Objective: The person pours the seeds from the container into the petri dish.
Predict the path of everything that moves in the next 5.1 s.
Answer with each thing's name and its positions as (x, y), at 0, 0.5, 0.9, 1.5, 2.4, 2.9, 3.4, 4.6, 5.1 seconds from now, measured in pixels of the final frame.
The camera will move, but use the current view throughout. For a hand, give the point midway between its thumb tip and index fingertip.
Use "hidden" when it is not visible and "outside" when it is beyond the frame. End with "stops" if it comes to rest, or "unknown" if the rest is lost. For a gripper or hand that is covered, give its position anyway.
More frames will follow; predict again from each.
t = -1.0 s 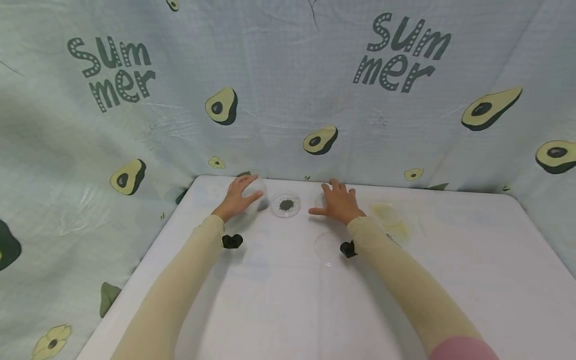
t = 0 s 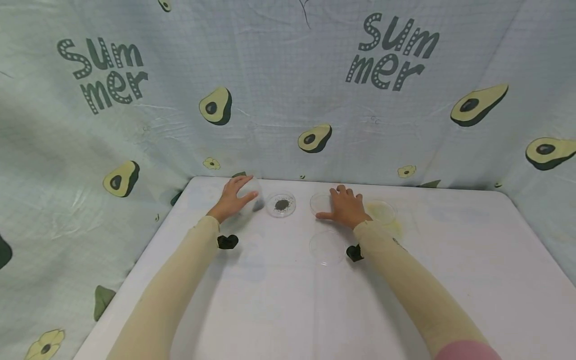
clear plastic container: (249, 195) (249, 195) (249, 195) (249, 195) (248, 195) (247, 196) (246, 190) (265, 185) (275, 185)

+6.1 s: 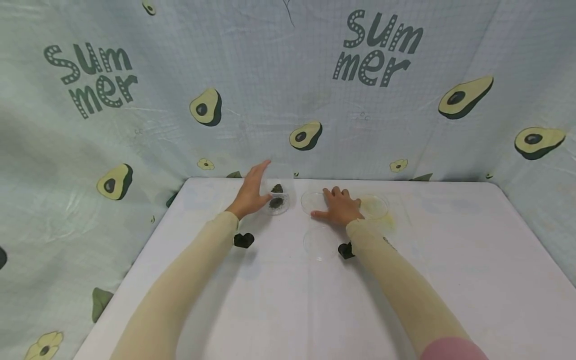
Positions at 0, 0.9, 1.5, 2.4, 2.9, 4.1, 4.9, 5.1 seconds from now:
clear plastic container: (279, 182) (289, 180) (298, 183) (305, 183) (307, 181) (313, 184) stops
left hand: (268, 178) (278, 177) (288, 178) (296, 178) (299, 178) (303, 178) stops

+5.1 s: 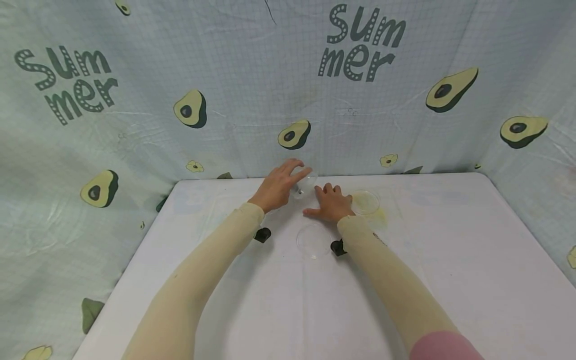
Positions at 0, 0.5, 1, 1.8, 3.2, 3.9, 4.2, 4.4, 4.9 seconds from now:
clear plastic container: (302, 184) (303, 184) (303, 184) (298, 181) (265, 179) (248, 179) (241, 180) (236, 183) (231, 190)
left hand: (296, 180) (296, 180) (298, 181) (290, 177) (255, 176) (238, 178) (231, 179) (226, 181) (220, 186)

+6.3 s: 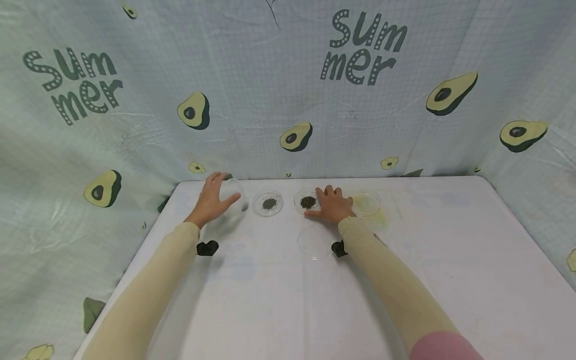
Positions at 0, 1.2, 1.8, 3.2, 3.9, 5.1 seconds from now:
left hand: (230, 184) (265, 185) (273, 197) (275, 202) stops
right hand: (307, 201) (307, 202) (307, 201) (308, 199) (312, 202) (311, 222)

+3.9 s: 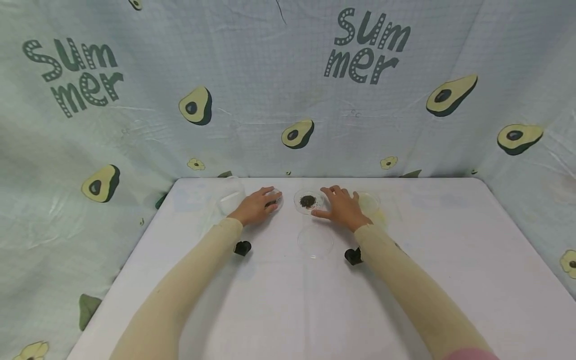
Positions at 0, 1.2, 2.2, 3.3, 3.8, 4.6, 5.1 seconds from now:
clear petri dish lid: (315, 241) (315, 241) (317, 243) (317, 234) (318, 224) (317, 220) (316, 214)
right hand: (312, 201) (312, 220) (313, 240) (314, 231) (316, 220) (314, 218) (314, 213)

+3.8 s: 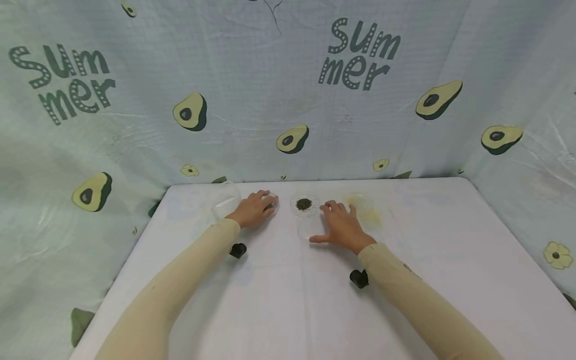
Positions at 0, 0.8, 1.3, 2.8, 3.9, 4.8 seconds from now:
clear petri dish lid: (314, 228) (313, 224) (311, 218) (307, 211) (303, 205) (303, 204)
right hand: (311, 224) (310, 222) (310, 217) (305, 210) (302, 205) (304, 202)

